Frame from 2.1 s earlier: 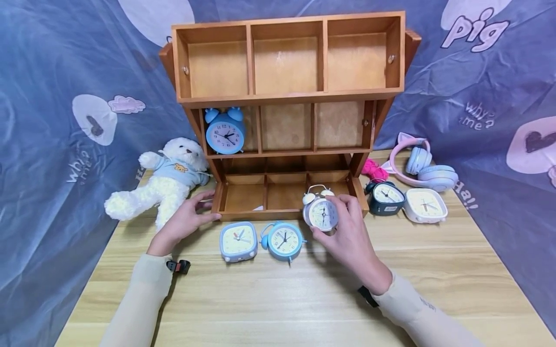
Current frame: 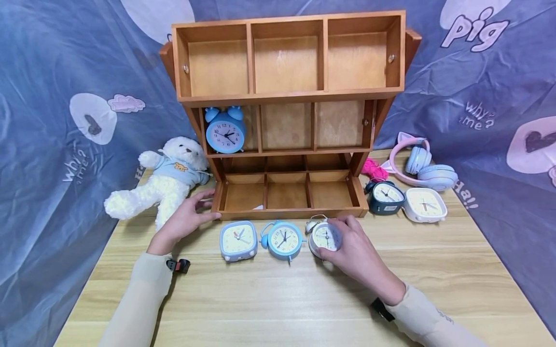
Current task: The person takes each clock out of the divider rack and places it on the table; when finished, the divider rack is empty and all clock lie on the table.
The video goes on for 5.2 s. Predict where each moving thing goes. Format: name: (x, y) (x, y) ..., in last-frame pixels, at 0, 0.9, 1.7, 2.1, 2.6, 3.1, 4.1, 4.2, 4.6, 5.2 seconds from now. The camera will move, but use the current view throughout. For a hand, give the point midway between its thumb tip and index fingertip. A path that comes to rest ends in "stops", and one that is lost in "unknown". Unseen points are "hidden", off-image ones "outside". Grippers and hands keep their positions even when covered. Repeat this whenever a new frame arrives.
white twin-bell alarm clock: (325, 238) (325, 239) (329, 227) stops
right hand: (330, 238) (331, 233) (316, 209) (297, 196) (272, 182) (249, 162) (221, 133) (219, 131) (216, 128) (217, 126)

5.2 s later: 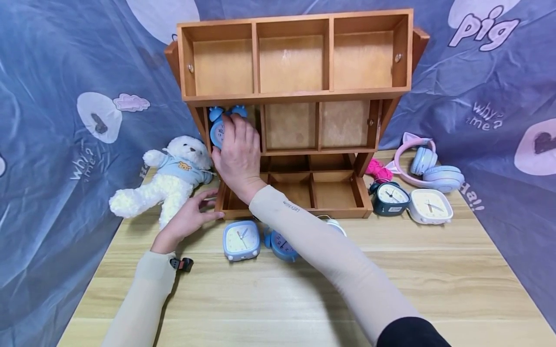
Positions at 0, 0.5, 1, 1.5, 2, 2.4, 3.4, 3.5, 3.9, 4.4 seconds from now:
large blue twin-bell alarm clock: (227, 132) (226, 131) (224, 132) (224, 133) (225, 136) (227, 141) (245, 156) (248, 158) (260, 164) (285, 184)
right hand: (221, 126) (220, 126) (218, 126) (217, 129) (218, 132) (220, 135) (239, 153) (241, 155) (256, 162) (284, 181)

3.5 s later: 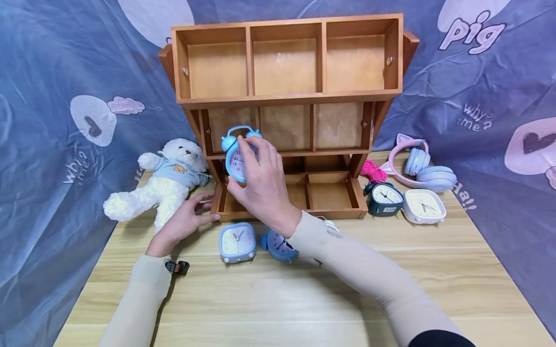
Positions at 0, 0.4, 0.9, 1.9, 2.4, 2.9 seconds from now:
large blue twin-bell alarm clock: (243, 160) (255, 166) (281, 185) (345, 212) (361, 229) (360, 236)
right hand: (237, 157) (251, 164) (279, 182) (347, 211) (364, 225) (362, 234)

